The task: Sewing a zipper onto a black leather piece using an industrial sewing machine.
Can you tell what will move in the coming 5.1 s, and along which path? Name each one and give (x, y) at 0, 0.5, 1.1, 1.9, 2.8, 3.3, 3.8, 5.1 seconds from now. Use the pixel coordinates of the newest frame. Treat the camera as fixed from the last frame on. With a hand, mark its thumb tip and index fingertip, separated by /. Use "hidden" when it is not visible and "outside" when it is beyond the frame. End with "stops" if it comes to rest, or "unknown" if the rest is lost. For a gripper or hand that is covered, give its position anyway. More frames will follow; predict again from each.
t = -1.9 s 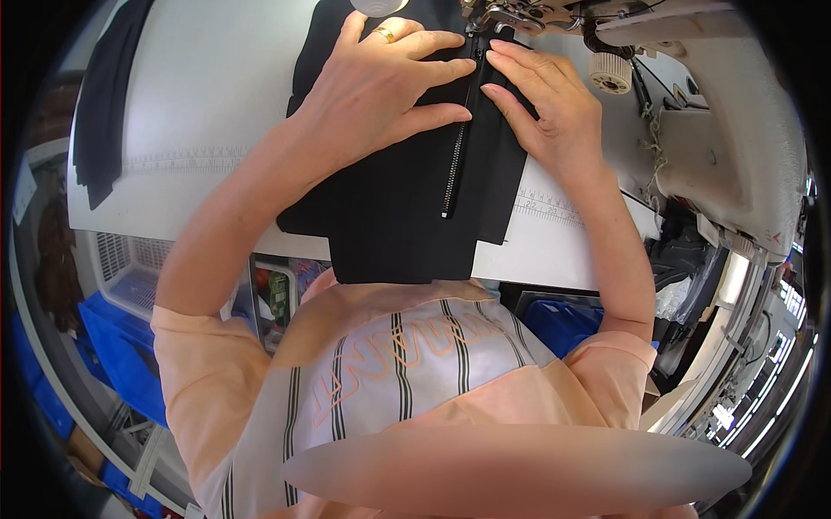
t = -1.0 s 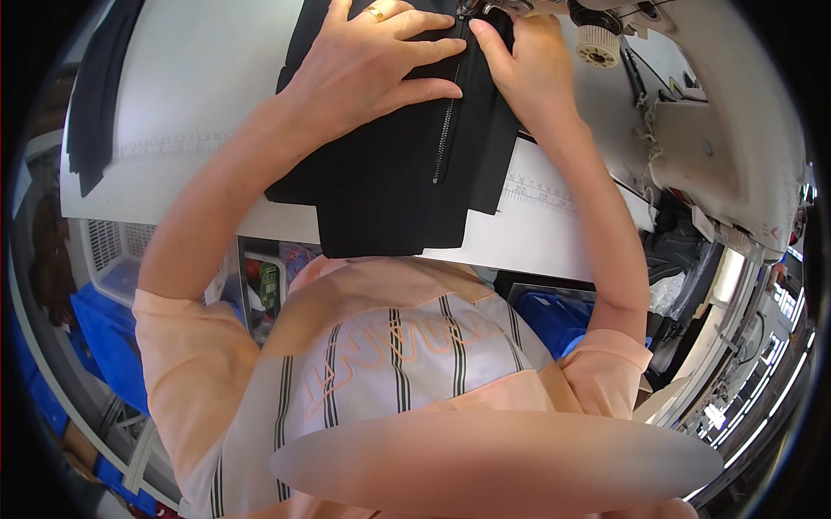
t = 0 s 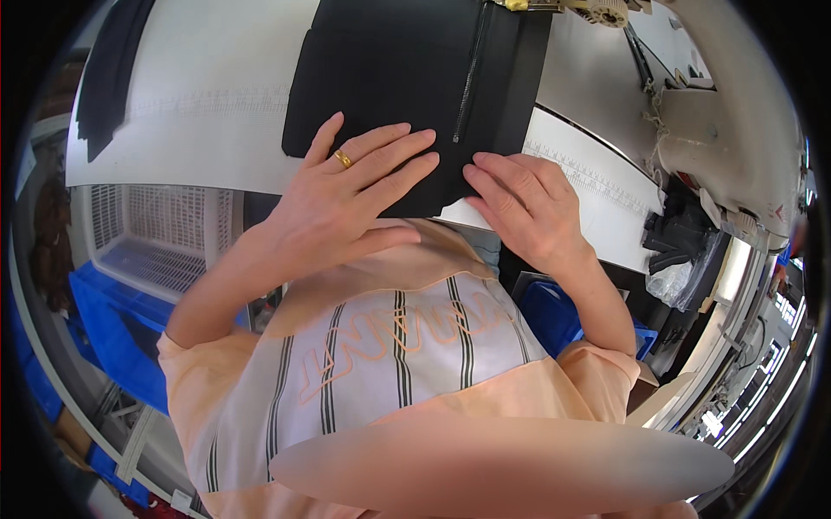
black leather piece with zipper: (418, 84) (485, 79) (488, 73) (473, 69) (495, 81) (440, 70) (414, 83) (418, 79)
left hand: (407, 224)/(433, 157) (446, 40)/outside (497, 2)/outside (461, 22)/(486, 9) (478, 27)/(510, 11) (390, 147)/(440, 118) (408, 173)/(427, 154) (416, 217)/(425, 162)
right hand: (471, 205)/(476, 172) (465, 176)/(467, 150) (456, 161)/(452, 138) (455, 148)/(455, 133) (458, 164)/(451, 149) (440, 203)/(442, 182) (432, 213)/(441, 197) (478, 178)/(452, 138)

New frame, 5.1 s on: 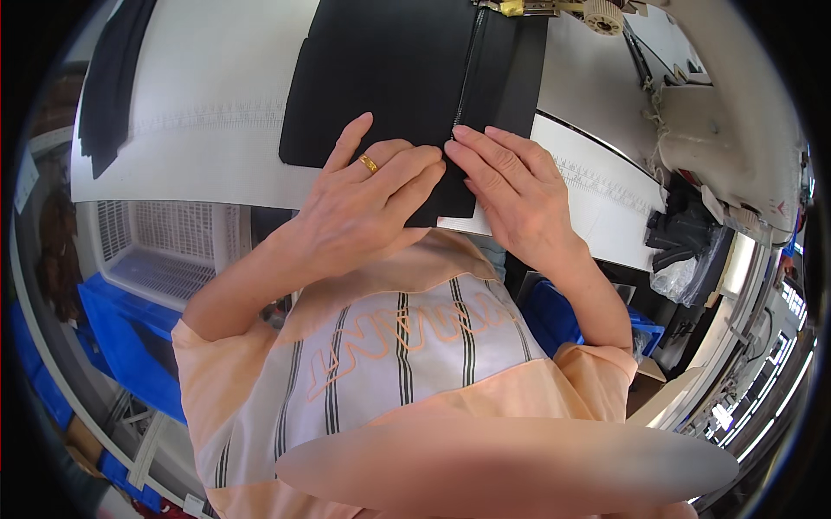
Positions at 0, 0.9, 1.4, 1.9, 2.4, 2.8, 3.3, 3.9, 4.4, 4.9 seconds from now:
black leather piece with zipper: (418, 88) (432, 91) (437, 79) (429, 85) (428, 81) (429, 78) (433, 91) (439, 63) (446, 44) (458, 48)
left hand: (421, 224)/(428, 170) (421, 100)/(440, 56) (428, 90)/(447, 43) (434, 135)/(454, 82) (436, 140)/(455, 84) (438, 135)/(454, 76) (429, 129)/(446, 66) (438, 92)/(455, 33) (442, 60)/(452, 24) (449, 76)/(462, 36)
right hand: (481, 184)/(453, 146) (465, 188)/(453, 152) (471, 178)/(452, 138) (477, 149)/(470, 113) (537, 58)/(496, 15) (482, 142)/(468, 105) (473, 163)/(459, 130) (481, 126)/(466, 89) (484, 94)/(471, 57) (488, 66)/(478, 36)

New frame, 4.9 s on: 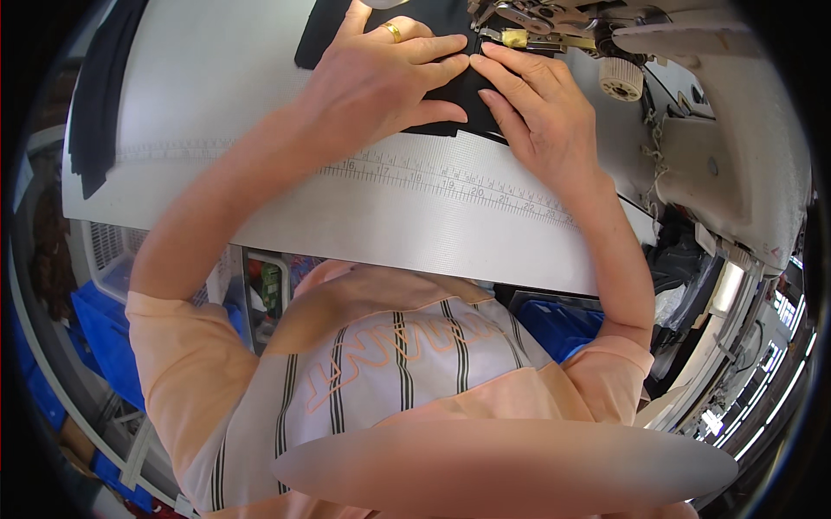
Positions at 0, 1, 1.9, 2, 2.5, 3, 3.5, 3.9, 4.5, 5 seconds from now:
black leather piece with zipper: (454, 78) (472, 54) (472, 54) (474, 56) (477, 51) (466, 32) (474, 54) (473, 58) (475, 54) (478, 49)
left hand: (444, 108)/(459, 65) (440, 110)/(464, 56) (428, 71)/(460, 52) (426, 71)/(458, 54) (435, 72)/(462, 54) (443, 43)/(446, 31) (427, 74)/(462, 54) (424, 77)/(463, 57) (434, 65)/(471, 43) (442, 62)/(464, 42)
right hand: (484, 97)/(476, 65) (550, 56)/(523, 47) (514, 78)/(484, 45) (513, 77)/(484, 44) (521, 81)/(507, 63) (512, 77)/(494, 54) (537, 76)/(523, 55) (500, 83)/(486, 49) (497, 75)/(487, 40) (513, 77)/(509, 45)

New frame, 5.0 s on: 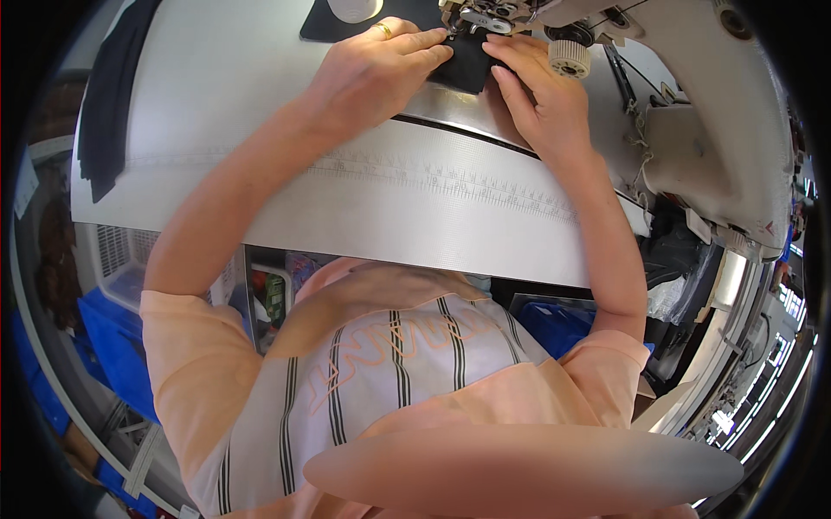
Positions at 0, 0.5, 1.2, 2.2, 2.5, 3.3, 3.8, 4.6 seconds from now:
black leather piece with zipper: (457, 54) (418, 26) (414, 14) (415, 19) (461, 40) (521, 83) stops
left hand: (425, 69)/(444, 49) (422, 73)/(446, 49) (422, 75)/(446, 48) (414, 74)/(437, 53) (399, 68)/(441, 42) (403, 60)/(436, 43) (408, 60)/(434, 45) (412, 58)/(432, 39)
right hand: (491, 78)/(485, 48) (790, 224)/(781, 222) (777, 262)/(772, 243) (785, 244)/(786, 237) (787, 238)/(788, 230) (788, 224)/(786, 217) (776, 247)/(774, 240) (585, 157)/(599, 120)

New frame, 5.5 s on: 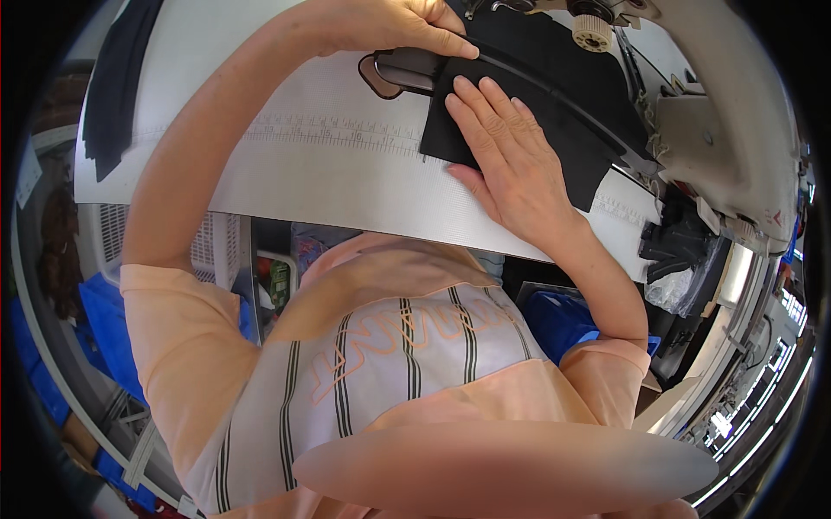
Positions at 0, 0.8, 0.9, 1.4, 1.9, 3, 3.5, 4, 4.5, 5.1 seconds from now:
black leather piece with zipper: (545, 97) (540, 91) (536, 96) (532, 49) (532, 50) (541, 52) (546, 52) (548, 49) (554, 53) (554, 53)
left hand: (479, 52)/(443, 67) (418, 106)/(455, 94) (411, 114)/(449, 99) (430, 35)/(464, 23) (430, 46)/(454, 29) (439, 43)/(460, 28) (446, 46)/(459, 26) (439, 44)/(458, 25) stops
right hand: (457, 169)/(457, 107) (572, 120)/(581, 104) (655, 94)/(621, 90) (597, 32)/(602, 35) (605, 29)/(624, 33) (806, 234)/(809, 237) (793, 239)/(783, 231) (786, 256)/(785, 239) (790, 244)/(787, 232) unknown

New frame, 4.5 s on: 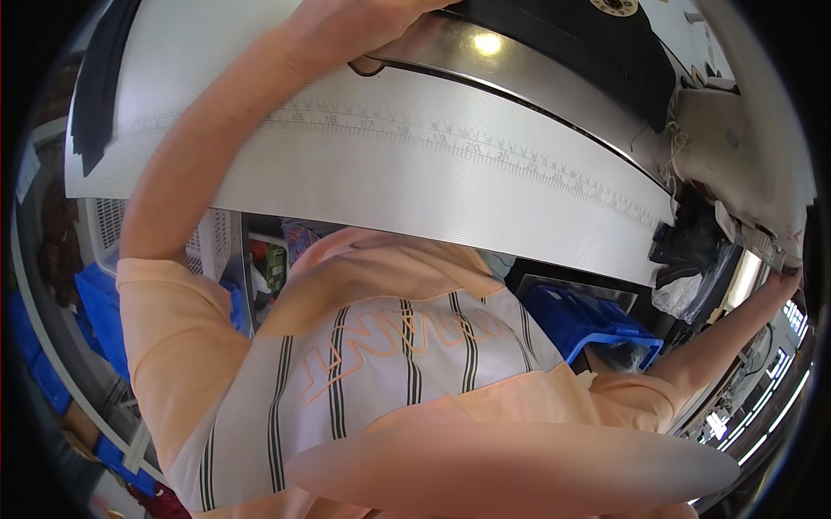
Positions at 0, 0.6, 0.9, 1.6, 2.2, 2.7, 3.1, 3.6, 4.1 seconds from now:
black leather piece with zipper: (565, 29) (564, 29) (564, 28) (558, 30) (546, 26) (545, 25) (547, 16) (567, 20) (572, 56)
left hand: (429, 8)/outside (427, 13)/outside (429, 12)/outside (429, 13)/outside (429, 20)/(455, 6) (429, 25)/(454, 6) (425, 12)/outside (410, 14)/outside outside

